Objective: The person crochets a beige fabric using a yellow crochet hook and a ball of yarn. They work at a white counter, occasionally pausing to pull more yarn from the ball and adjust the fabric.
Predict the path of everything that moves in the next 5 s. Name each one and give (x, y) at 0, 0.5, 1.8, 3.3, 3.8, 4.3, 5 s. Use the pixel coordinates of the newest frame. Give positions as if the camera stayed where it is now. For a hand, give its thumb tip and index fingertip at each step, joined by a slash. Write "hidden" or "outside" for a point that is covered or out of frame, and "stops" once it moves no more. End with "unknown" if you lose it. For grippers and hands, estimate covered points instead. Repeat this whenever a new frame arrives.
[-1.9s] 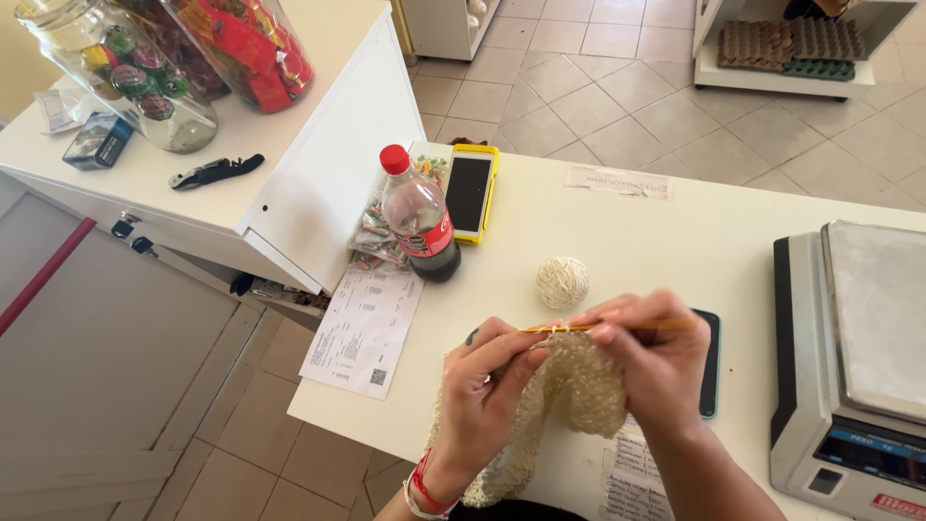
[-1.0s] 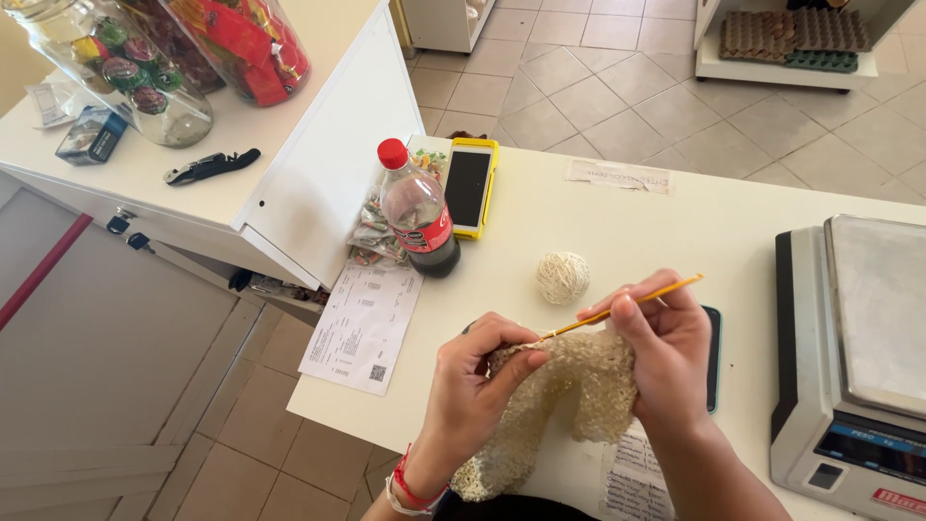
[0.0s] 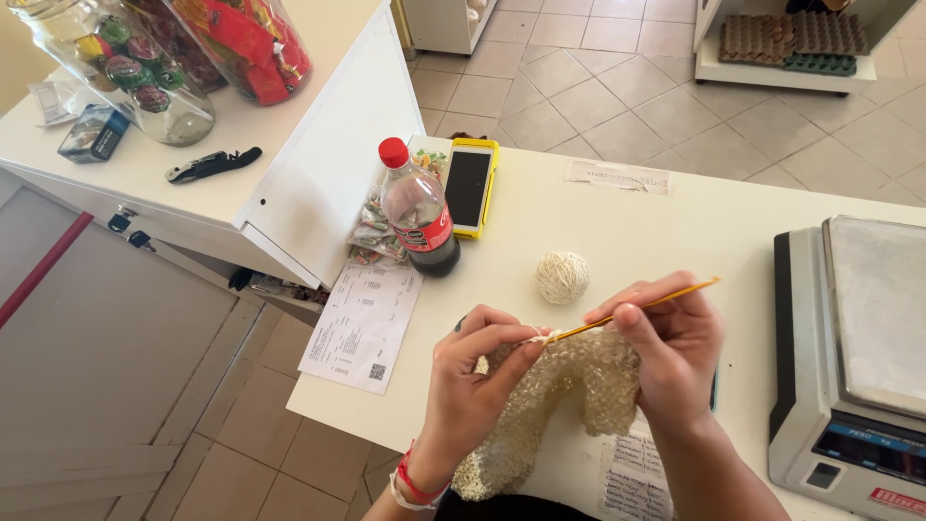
yellow crochet hook: (631, 311) (567, 365) (592, 312) (579, 339) (598, 297) (587, 308) (543, 379)
beige crocheted fabric: (541, 398) (522, 408) (517, 398) (522, 402) (519, 403) (525, 398) (499, 409)
left hand: (540, 345)/(546, 333) (521, 325)/(523, 316) (520, 353)/(517, 352) (523, 345)/(523, 317) (525, 366)/(524, 380) (533, 345)/(527, 343) (514, 330)/(511, 339)
right hand: (622, 307)/(630, 311) (547, 354)/(560, 353) (576, 310)/(588, 312) (559, 349)/(575, 338) (600, 290)/(599, 294) (580, 305)/(586, 306) (537, 360)/(537, 363)

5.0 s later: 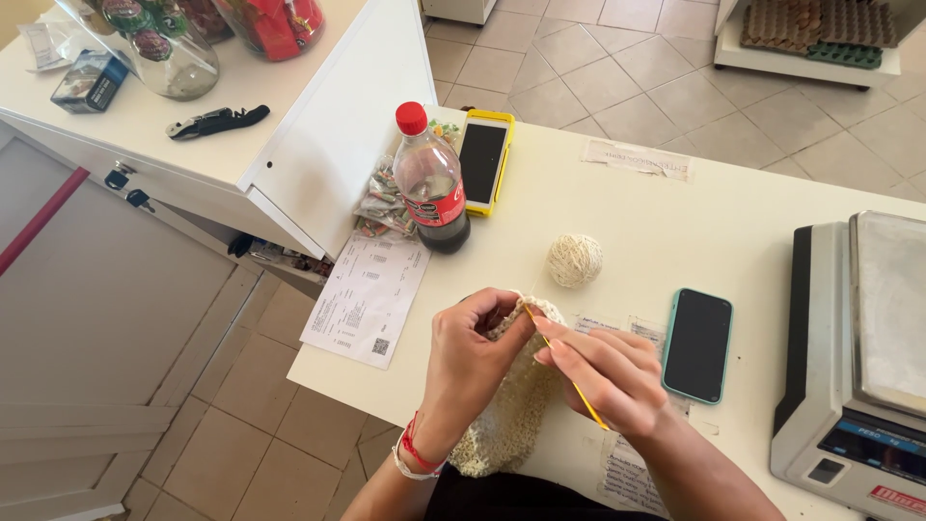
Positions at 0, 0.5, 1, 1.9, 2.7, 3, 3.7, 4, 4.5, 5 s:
yellow crochet hook: (566, 366) (610, 288) (601, 286) (599, 279) (591, 284) (588, 269) (657, 294) (638, 275) (635, 330) (661, 295)
beige crocheted fabric: (515, 394) (529, 378) (540, 378) (531, 388) (547, 378) (538, 375) (558, 387) (544, 390) (545, 397) (553, 391)
left hand: (533, 313)/(528, 322) (539, 322)/(533, 321) (540, 310)/(534, 307) (542, 352)/(541, 358) (558, 334)/(545, 318) (532, 304)/(533, 305) (614, 374)/(597, 316) (568, 330)/(563, 333) (561, 325)/(555, 318) (562, 335)/(562, 331)
right hand: (559, 346)/(561, 349) (598, 288)/(605, 287) (598, 278)/(606, 281) (603, 267)/(601, 273) (594, 277)/(606, 286) (581, 310)/(586, 309) (649, 296)/(625, 301) (624, 272)/(623, 278) (615, 330)/(621, 320) (642, 295)/(655, 295)

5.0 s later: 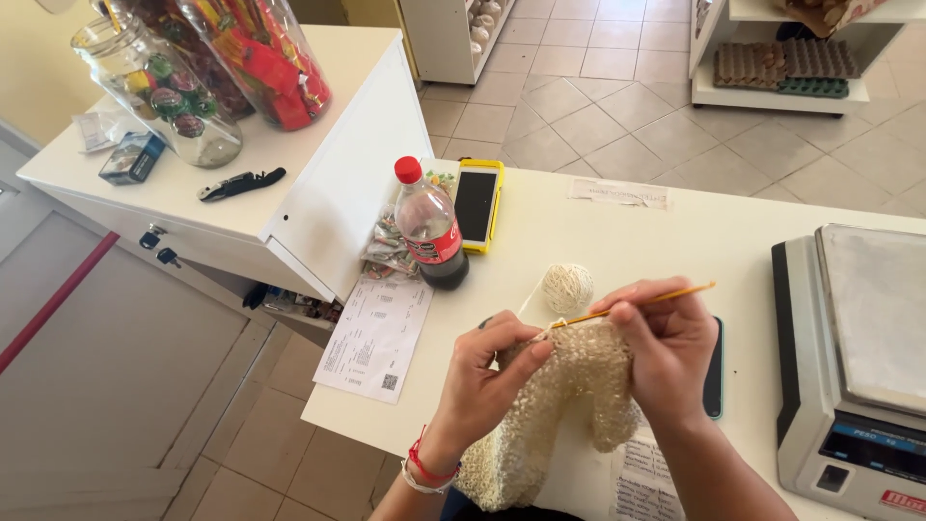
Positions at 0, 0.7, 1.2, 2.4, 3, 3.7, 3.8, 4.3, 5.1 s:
yellow crochet hook: (631, 305) (599, 355) (633, 307) (631, 357) (626, 300) (583, 375) (576, 352) (630, 293) (563, 305)
beige crocheted fabric: (544, 399) (547, 402) (557, 400) (550, 405) (552, 399) (542, 408) (541, 405) (551, 395) (527, 411)
left hand: (548, 348)/(549, 345) (547, 330)/(550, 312) (561, 361)/(568, 357) (551, 340)/(540, 339) (546, 344)/(549, 341) (540, 321)/(541, 313) (539, 321)/(537, 313) (554, 352)/(563, 353) (518, 353)/(514, 361)
right hand: (614, 306)/(626, 306) (576, 359)/(588, 352) (632, 305)/(636, 305) (601, 352)/(615, 347) (617, 300)/(623, 302) (564, 354)/(576, 354) (560, 345)/(568, 343) (627, 290)/(626, 292) (559, 302)/(562, 299)

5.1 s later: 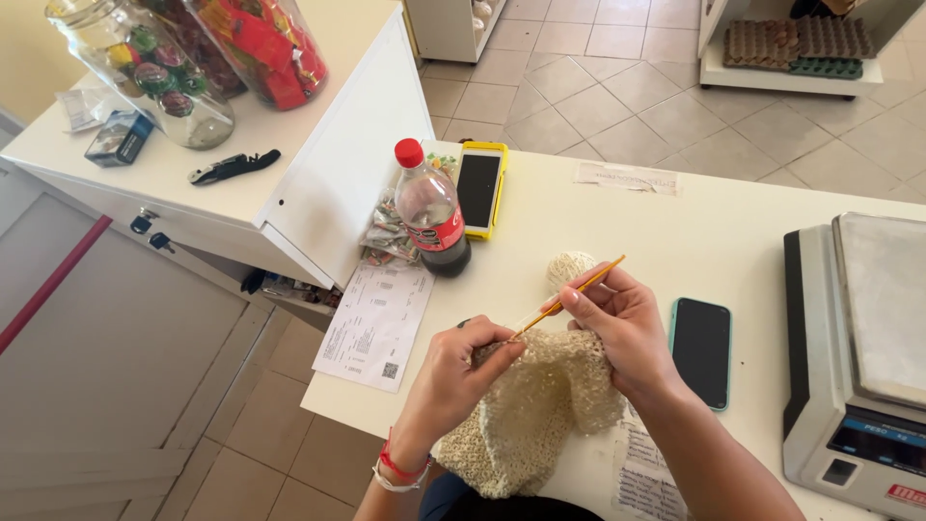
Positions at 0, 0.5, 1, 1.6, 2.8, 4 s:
yellow crochet hook: (569, 297) (587, 319) (619, 334) (616, 347) (621, 325) (623, 308)
beige crocheted fabric: (530, 405) (531, 402) (530, 402) (530, 406) (539, 396) (571, 394)
left hand: (521, 346)/(517, 354) (520, 336)/(516, 335) (525, 334)/(520, 329) (535, 341)/(535, 342) (543, 341)/(542, 335) (559, 341)/(566, 331)
right hand: (564, 293)/(568, 290) (575, 318)/(581, 318) (599, 331)/(614, 330) (595, 344)/(610, 339) (604, 327)/(621, 325) (618, 307)/(630, 313)

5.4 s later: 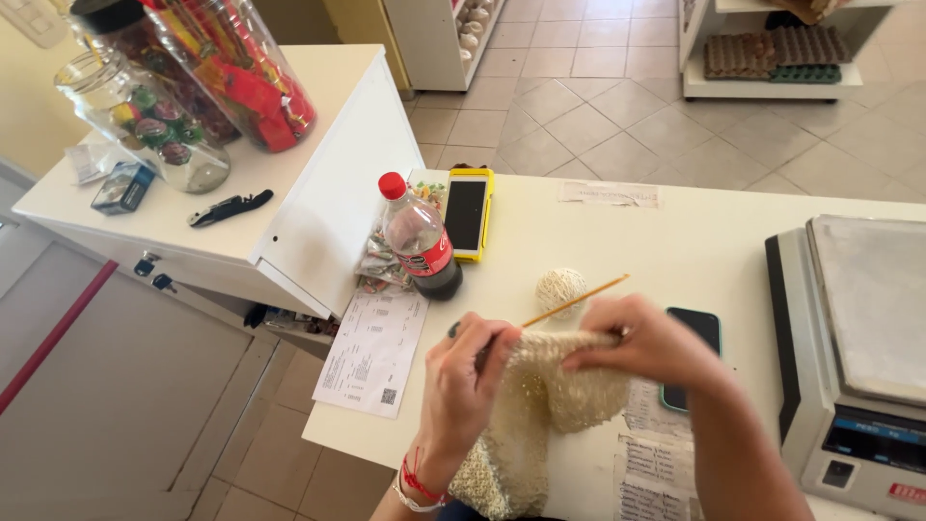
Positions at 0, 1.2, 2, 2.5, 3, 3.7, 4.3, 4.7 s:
yellow crochet hook: (574, 301) (555, 316) (590, 382) (614, 354) (632, 318) (626, 346) (652, 321) (648, 328)
beige crocheted fabric: (532, 405) (520, 414) (517, 430) (561, 397) (583, 394) (571, 400) (573, 416) (575, 420)
left hand: (515, 336)/(513, 340) (512, 376)/(506, 369) (527, 364)/(529, 356) (552, 365)/(562, 360) (561, 356)/(565, 353) (566, 369)/(573, 339) (572, 385)/(572, 406) (568, 389)/(565, 413)
right hand: (567, 371)/(573, 363) (539, 318)/(548, 312) (557, 375)/(576, 372) (598, 357)/(624, 361) (634, 312)/(651, 316) (612, 348)/(639, 345) (660, 314)/(658, 315) (662, 314)/(657, 324)

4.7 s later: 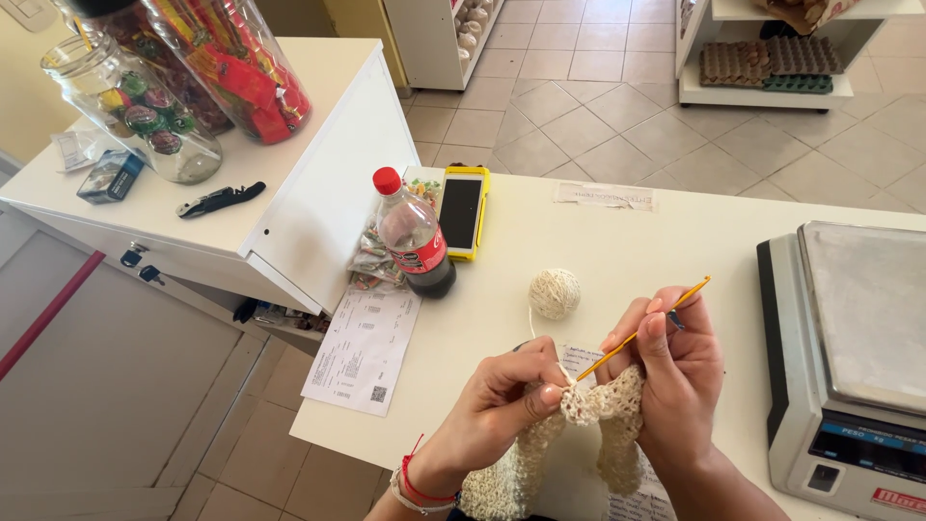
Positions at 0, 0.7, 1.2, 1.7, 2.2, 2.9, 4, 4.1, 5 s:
yellow crochet hook: (642, 329) (621, 324) (640, 346) (595, 362) (624, 333) (626, 318) (612, 348) (608, 360) (607, 335)
beige crocheted fabric: (567, 420) (561, 413) (550, 403) (532, 411) (551, 409) (556, 411) (539, 409) (537, 409) (539, 397)
left hand: (561, 389)/(557, 413) (566, 376)/(550, 373) (554, 359)/(543, 354) (554, 361)/(548, 346) (548, 354)/(547, 334) (553, 374)/(551, 369) (541, 353)/(527, 354) (537, 349)/(524, 350) (527, 336)/(526, 326)
right hand: (656, 315)/(651, 325) (624, 315)/(638, 327) (633, 340)/(651, 339) (572, 370)/(588, 358) (617, 326)/(636, 329) (634, 315)/(636, 313) (602, 343)/(612, 341) (595, 360)/(606, 348) (604, 333)/(620, 334)

